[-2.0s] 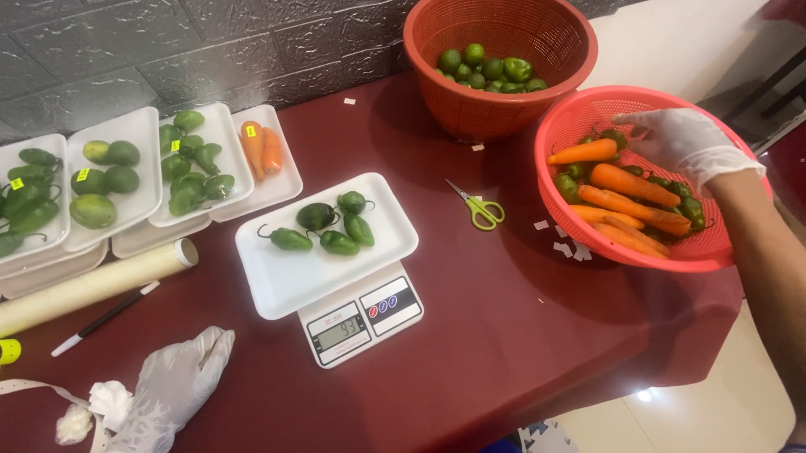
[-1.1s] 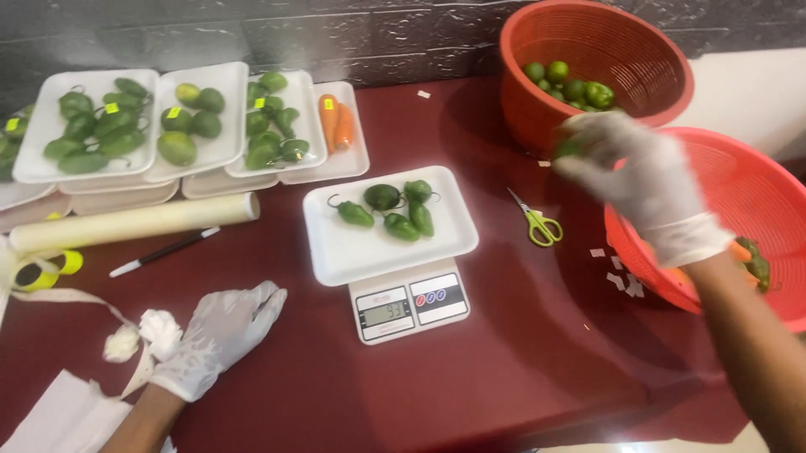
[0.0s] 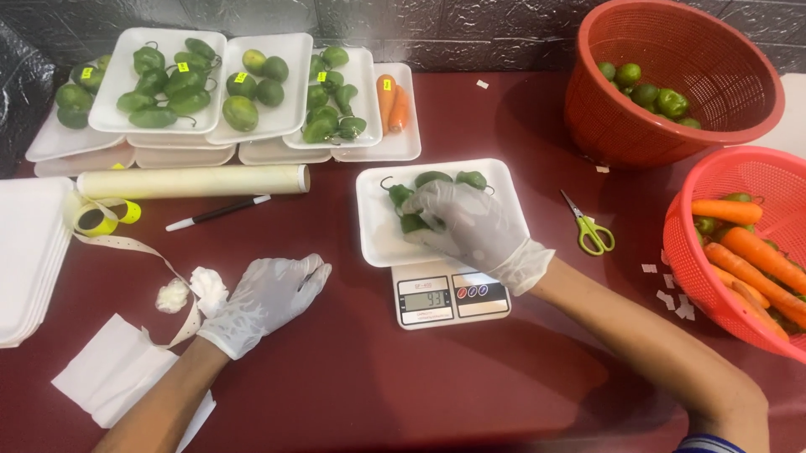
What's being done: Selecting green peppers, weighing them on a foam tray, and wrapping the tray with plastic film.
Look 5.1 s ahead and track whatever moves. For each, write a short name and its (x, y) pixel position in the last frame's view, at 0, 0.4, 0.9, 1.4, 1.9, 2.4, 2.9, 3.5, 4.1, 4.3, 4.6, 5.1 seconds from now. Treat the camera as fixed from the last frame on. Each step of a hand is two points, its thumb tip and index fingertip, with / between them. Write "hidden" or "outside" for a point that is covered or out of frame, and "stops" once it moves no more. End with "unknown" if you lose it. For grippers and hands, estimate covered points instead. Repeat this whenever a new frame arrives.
small light green pepper: hidden hidden hidden hidden outside (629, 156) (497, 206) stops
orange carrot: (749, 277) (749, 277) (749, 277) (749, 277) (749, 277) (749, 277) (749, 277) (749, 277) (749, 277) (743, 272) (723, 257) (754, 239)
left hand: (323, 268)/(311, 284) (318, 270)/(299, 284) (312, 266)/(290, 284) (309, 265)/(287, 281) (313, 265)/(289, 282) (319, 268)/(302, 280) (320, 269)/(305, 283) (317, 270)/(299, 284) stops
right hand: (407, 239)/(410, 208) (592, 157)/(597, 134) outside/(805, 207) outside/(791, 259) outside (628, 174)/(626, 137) (496, 224)/(495, 191) (603, 183)/(600, 160) (699, 241)/(690, 239) (739, 244)/(716, 250) (692, 241)/(699, 250) (756, 218)/(725, 198)

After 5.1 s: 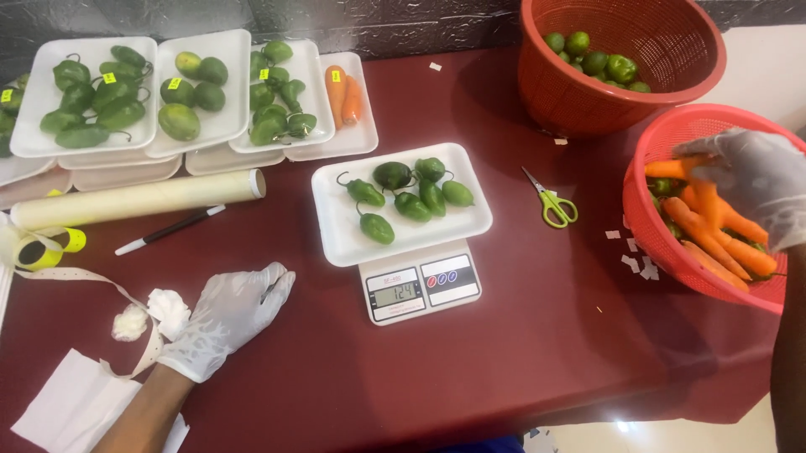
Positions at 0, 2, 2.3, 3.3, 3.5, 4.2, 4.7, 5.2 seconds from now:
slim dark green pepper: hidden (761, 118) (465, 177) (374, 217) (355, 210) stops
orange carrot: (707, 195) (718, 182) stops
left hand: (284, 278)/(265, 295) (288, 276)/(278, 291) (290, 271)/(283, 288) (285, 270)/(268, 297) (286, 271)/(268, 296) (287, 267)/(272, 293) (287, 268)/(273, 291) (282, 262)/(278, 279)
right hand: (709, 174)/(679, 157) (710, 135)/(709, 113) (447, 215)/(442, 152) (361, 241)/(343, 203) (363, 239)/(344, 193) (438, 188)/(434, 153) (450, 169)/(450, 132) (494, 167)/(494, 129)

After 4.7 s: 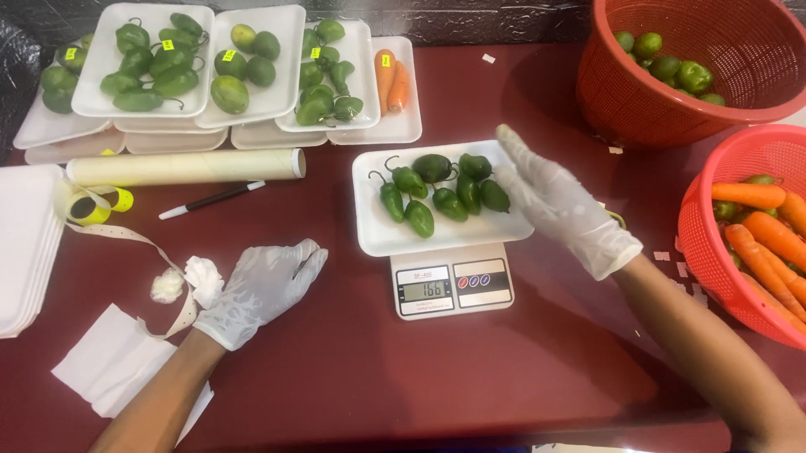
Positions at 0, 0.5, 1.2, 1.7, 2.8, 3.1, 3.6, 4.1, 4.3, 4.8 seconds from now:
white foam tray of green peppers: (441, 198) (441, 198) (435, 197) (384, 205) (395, 256) stops
plump green pepper: (419, 218) (419, 218) (419, 218) (355, 226) (371, 274) (356, 283) (368, 276) stops
small light green pepper: (495, 195) (495, 195) (495, 195) (439, 205) (446, 262) (447, 261) (441, 265) (439, 262) (434, 259) (424, 260)
slim dark green pepper: (392, 201) (392, 201) (392, 201) (329, 206) (346, 252) (333, 257) (347, 256) stops
white digital kitchen scale: (451, 262) (451, 262) (451, 262) (448, 244) (525, 128) stops
left hand: (318, 254)/(303, 274) (315, 247)/(308, 263) (358, 202)/(363, 201) (306, 199)/(322, 206) (327, 245)/(322, 250) (345, 269)/(312, 254) (358, 288)/(344, 256) (360, 288)/(342, 261) (340, 250)/(343, 240) (348, 258)/(335, 235)
right hand: (497, 171)/(501, 132) (544, 174)/(548, 133) (520, 217)/(512, 186) (460, 322)/(467, 280) (492, 240)/(486, 197) (443, 306)/(439, 214) (428, 306)/(416, 217) (417, 296)/(409, 222) (413, 311)/(384, 210) (394, 290)/(374, 224)

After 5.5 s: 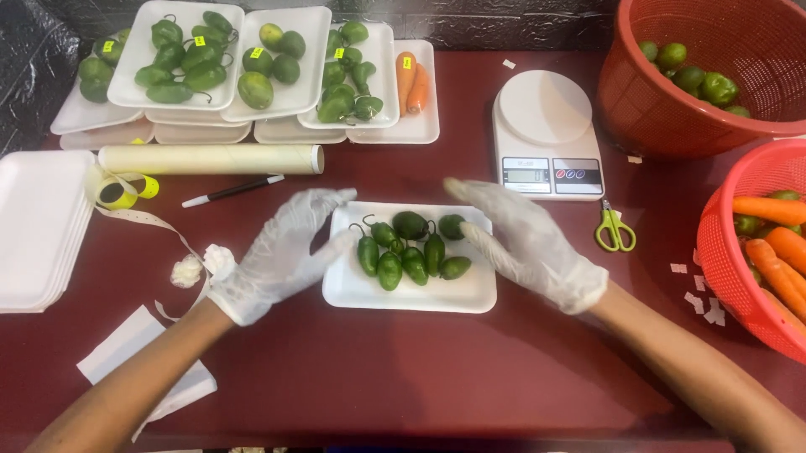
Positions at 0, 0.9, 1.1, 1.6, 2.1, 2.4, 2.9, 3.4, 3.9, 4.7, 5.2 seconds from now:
white foam tray of green peppers: (411, 257) (413, 262) (409, 262) (410, 263) (419, 267) (429, 265) (446, 255) (446, 258) (446, 254) (541, 230) (610, 226)
plump green pepper: (389, 271) (381, 291) (382, 289) (384, 295) (409, 310) (434, 312) (457, 300) hidden hidden hidden hidden
small light green pepper: (455, 267) (455, 236) (453, 236) (455, 233) (448, 224) (450, 217) (449, 205) (449, 208) (450, 206) (555, 189) (619, 181)
slim dark green pepper: (368, 254) (384, 257) (382, 258) (384, 262) (393, 276) (412, 279) (428, 274) hidden hidden hidden hidden
white digital kitchen scale: (547, 135) (547, 135) (547, 135) (547, 135) (552, 127) (544, 100) (553, 91) stops
roll of plastic film: (210, 159) (210, 159) (210, 159) (210, 159) (210, 159) (210, 159) (210, 159) (210, 159) (214, 159) (216, 159) (244, 190)
left hand: (351, 235)/(349, 208) (333, 269)/(329, 258) (335, 269)/(328, 263) (334, 278)/(327, 274) (344, 312)/(344, 284) (367, 325)/(365, 304) (368, 258)/(351, 266) (288, 139)/(280, 158) (257, 195)/(259, 155) (240, 163)/(246, 136) (277, 197)/(276, 155)
right hand: (464, 239)/(450, 203) (487, 233)/(475, 214) (452, 216)/(433, 196) (468, 214)/(453, 195) (550, 187)/(550, 179) (543, 156)/(541, 142) (480, 194)/(481, 170) (403, 357)/(393, 309) (403, 356)/(385, 321) (483, 295)/(466, 275) (561, 284)/(537, 265)

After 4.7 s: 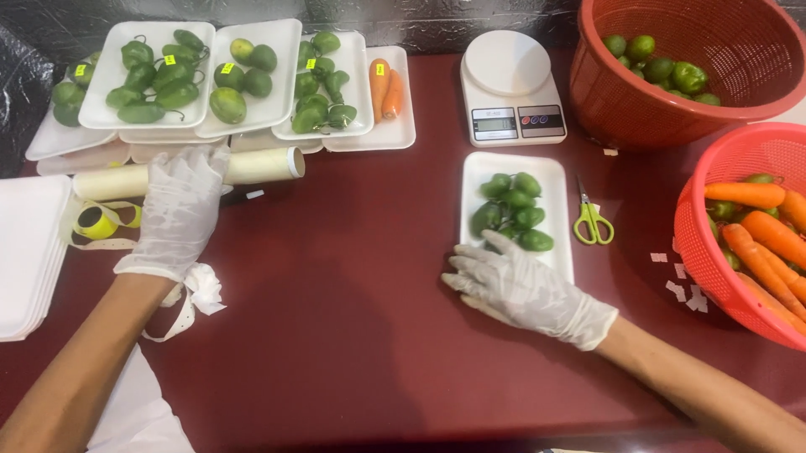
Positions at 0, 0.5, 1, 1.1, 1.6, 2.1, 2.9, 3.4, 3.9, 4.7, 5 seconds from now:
white foam tray of green peppers: (515, 226) (582, 217) (593, 219) stops
small light green pepper: (526, 185) (587, 172) (598, 172) stops
roll of plastic film: (189, 175) (216, 205) (335, 207) (353, 189) (390, 159) (407, 122) (383, 116) (375, 91) (462, 121) (421, 130) (407, 136)
left hand: (214, 177)/(218, 150) (250, 209)/(244, 167) (373, 206)/(346, 169) (384, 181)/(358, 151) (435, 174)/(376, 142) (406, 104)/(405, 26) (399, 98)/(371, 30) (369, 91)/(333, 26) (438, 193)/(467, 238) (404, 132)/(412, 52) (386, 127)/(397, 49)
right hand: (463, 295)/(446, 276) (539, 279)/(515, 261) (498, 224)/(480, 136) (467, 175)/(461, 86) (402, 105)/(424, 8) (425, 98)/outside (456, 46)/(465, 57) (403, 85)/(398, 46) outside/(423, 46) (497, 34)/outside (511, 39)/(473, 45)

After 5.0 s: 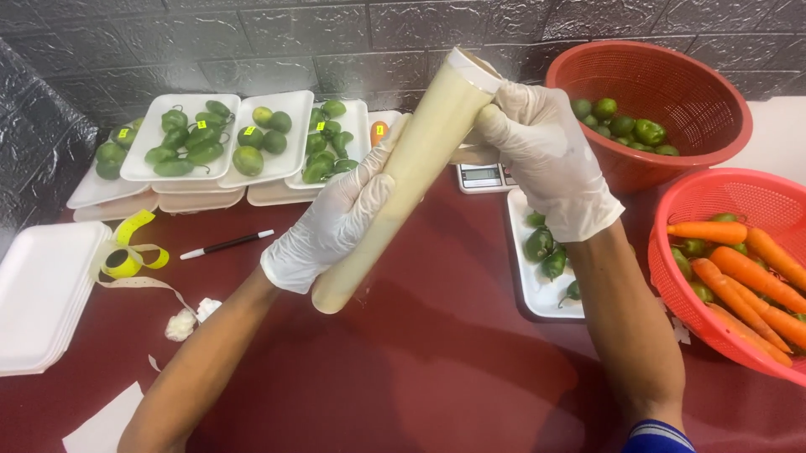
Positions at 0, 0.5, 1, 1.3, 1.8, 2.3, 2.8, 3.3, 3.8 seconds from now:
roll of plastic film: (403, 184) (403, 168) (406, 166) (403, 170) (394, 164) (400, 172) (389, 168) stops
left hand: (388, 177)/(396, 119) (393, 174)/(389, 116) (390, 176)/(386, 116) (384, 167)/(379, 110) (384, 166)/(369, 109) (388, 168)/(382, 112) (373, 156)/(368, 101) (375, 159)/(364, 103) (370, 153)/(362, 101)
right hand: (480, 113)/(454, 116) (477, 87)/(469, 86) (490, 73)/(479, 95) (503, 64)/(472, 75) (437, 106)/(430, 136) (558, 48)/(454, 86) (639, 52)/(484, 59) (430, 111)/(416, 127) (451, 92)/(439, 107)

